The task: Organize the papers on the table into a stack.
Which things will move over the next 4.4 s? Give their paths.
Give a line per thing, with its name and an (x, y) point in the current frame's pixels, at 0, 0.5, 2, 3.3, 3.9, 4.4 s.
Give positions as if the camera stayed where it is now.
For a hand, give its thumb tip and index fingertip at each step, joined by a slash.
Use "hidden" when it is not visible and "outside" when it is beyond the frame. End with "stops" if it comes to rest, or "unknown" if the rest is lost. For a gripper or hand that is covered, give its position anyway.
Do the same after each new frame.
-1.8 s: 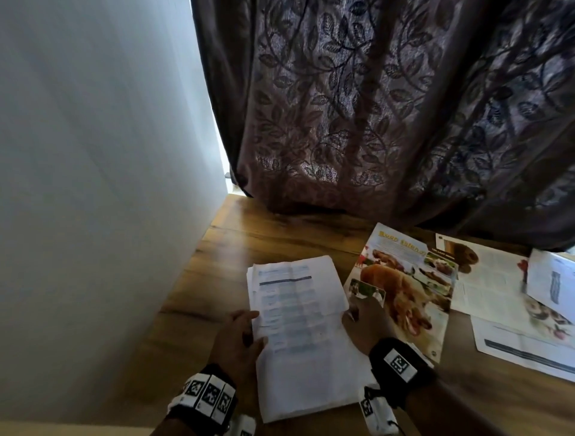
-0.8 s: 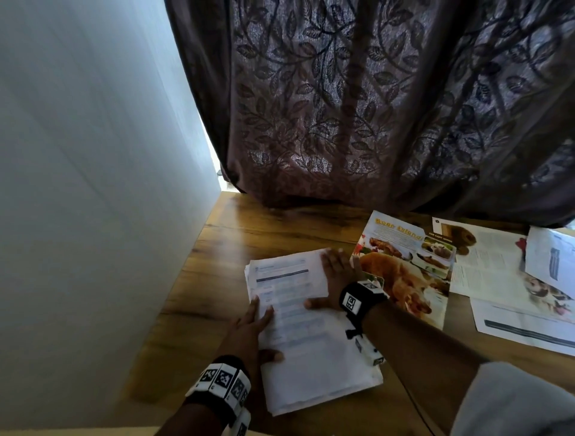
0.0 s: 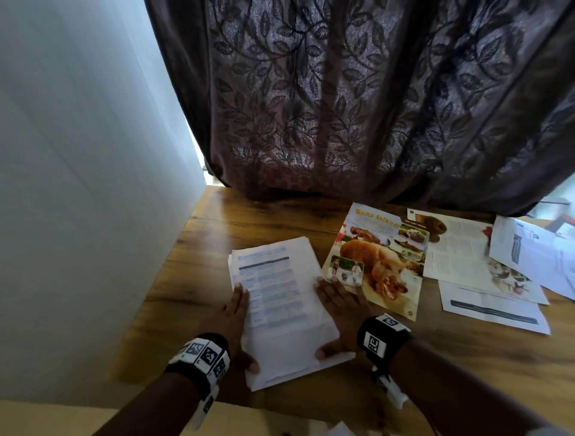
white blinkit cover sheet: hidden outside outside (288, 303) stops
left hand: (257, 369)/(243, 286) (296, 306)/(279, 268) (515, 275)/(502, 260) (253, 311)/(247, 284) (264, 318)/(244, 279) (265, 326)/(243, 276)
right hand: (313, 355)/(317, 284) (345, 336)/(357, 277) (571, 356)/(567, 354) (325, 300)/(327, 298) (331, 303)/(332, 300) (337, 308)/(338, 287)

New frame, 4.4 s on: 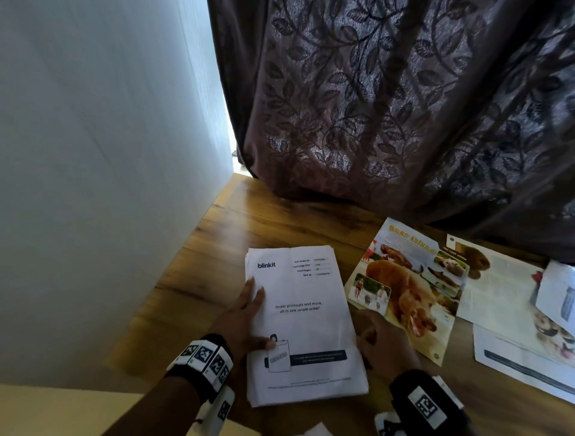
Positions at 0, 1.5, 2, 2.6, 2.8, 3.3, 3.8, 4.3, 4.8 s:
white blinkit cover sheet: (303, 322) (358, 282) stops
white sheet with dense text: outside outside outside outside outside outside outside (518, 353) (332, 327)
left hand: (275, 340)/(259, 281) (262, 387)/(256, 283) (350, 307)/(339, 273) (523, 343)/(521, 328) (551, 351)/(550, 336) outside outside (477, 327)/(466, 304) (285, 303)/(279, 304)
right hand: (355, 334)/(358, 310) (340, 373)/(338, 291) (441, 361)/(462, 309) outside outside outside outside (556, 349)/(546, 344) (373, 320)/(369, 319)

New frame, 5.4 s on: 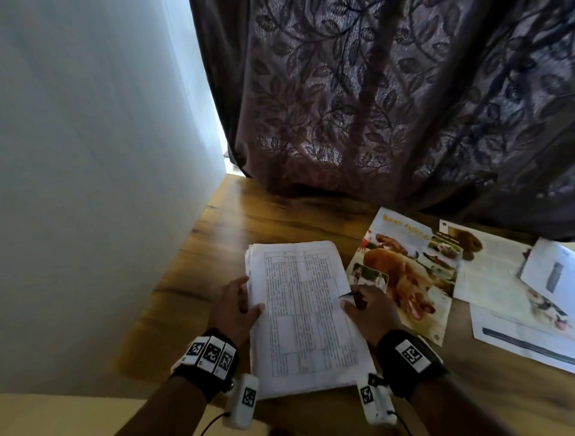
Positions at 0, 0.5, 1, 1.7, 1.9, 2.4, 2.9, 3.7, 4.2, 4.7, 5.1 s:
white blinkit cover sheet: (552, 274) (552, 274) (552, 274) (552, 274) (552, 274) (552, 274) (552, 274) (552, 274) (565, 296) (560, 312) (522, 344)
left hand: (262, 305)/(248, 280) (272, 336)/(258, 278) (266, 338)/(256, 283) (304, 371)/(297, 287) (310, 396)/(293, 304) (294, 386)/(266, 303) (287, 394)/(270, 301) (513, 313)/(489, 281) (568, 325)/(555, 301) outside (537, 326)/(557, 341)
right hand: (343, 301)/(349, 289) (316, 295)/(328, 265) (285, 324)/(295, 263) (339, 352)/(339, 276) (338, 353)/(339, 276) (312, 380)/(299, 297) (346, 380)/(347, 295) outside outside outside outside/(564, 278)

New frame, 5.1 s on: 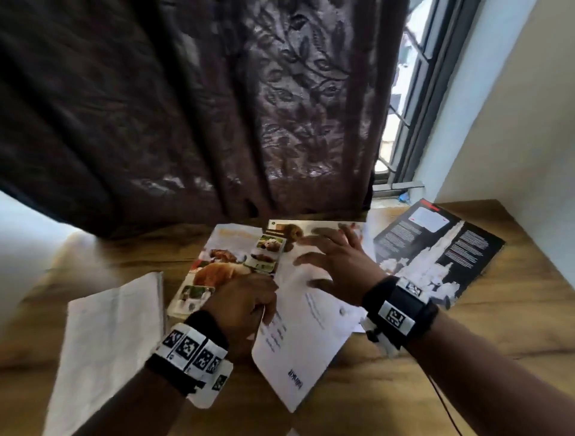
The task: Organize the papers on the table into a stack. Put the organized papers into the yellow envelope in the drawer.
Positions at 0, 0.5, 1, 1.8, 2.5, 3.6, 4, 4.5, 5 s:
white blinkit cover sheet: (310, 319) (184, 303) (135, 344) (108, 357) (103, 357) stops
left hand: (261, 308)/(267, 318) (70, 312)/(99, 325) (72, 352)/(65, 331) (90, 372)/(92, 329) (85, 395)/(92, 333) (66, 416)/(80, 335) (69, 404)/(76, 331) (224, 386)/(239, 339) outside/(319, 411)
right hand: (308, 281)/(293, 256) (203, 267)/(209, 265) (152, 318)/(158, 317) (110, 348)/(134, 309) (119, 394)/(142, 314) (112, 419)/(145, 350) (143, 426)/(174, 363) outside outside

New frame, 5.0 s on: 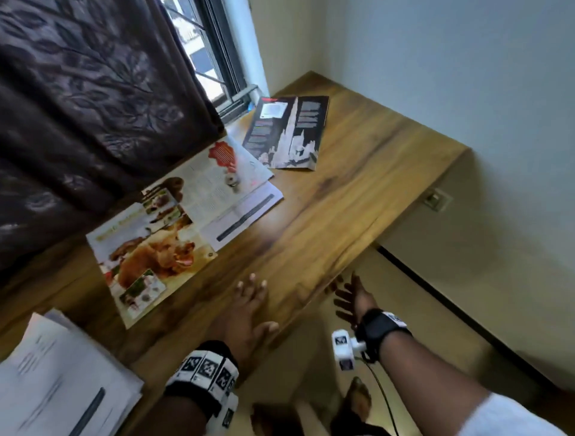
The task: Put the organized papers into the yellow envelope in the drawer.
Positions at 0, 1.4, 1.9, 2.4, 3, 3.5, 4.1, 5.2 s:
stack of white papers: (58, 382) (58, 382) (58, 382) (58, 382) (58, 382) (58, 382) (58, 382) (31, 418)
white blinkit cover sheet: (54, 382) (54, 382) (54, 382) (54, 382) (54, 382) (54, 382) (54, 382) (28, 417)
yellow and white blinkit envelope: hidden (464, 357) (300, 353) (29, 346) hidden hidden outside outside
wooden drawer: hidden (413, 325) (393, 302) hidden hidden hidden hidden hidden
left hand: (277, 319)/(266, 277) (414, 357)/(409, 343) unknown
right hand: (353, 272)/(337, 283) (447, 395)/(478, 381) (400, 346)/(441, 335) (317, 319)/(331, 280) (75, 384)/(46, 337) outside (91, 300)/(99, 283) (76, 382)/(72, 363)

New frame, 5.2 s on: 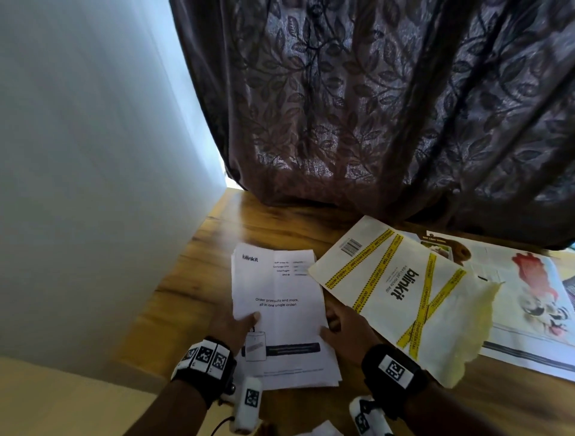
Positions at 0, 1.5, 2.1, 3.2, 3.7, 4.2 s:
stack of white papers: (282, 315) (332, 239) (506, 365) outside outside outside
white blinkit cover sheet: (282, 313) (332, 239) (508, 365) outside outside outside
yellow and white blinkit envelope: (404, 292) (404, 292) (404, 292) (406, 288) (397, 284) (401, 285)
left hand: (262, 312)/(251, 303) (316, 269)/(315, 271) (407, 301)/(404, 282) (464, 306)/(466, 305) (474, 366)/(453, 318) (451, 349)/(447, 327)
right hand: (318, 326)/(319, 308) (357, 301)/(361, 281) (521, 414)/(525, 391) outside outside outside

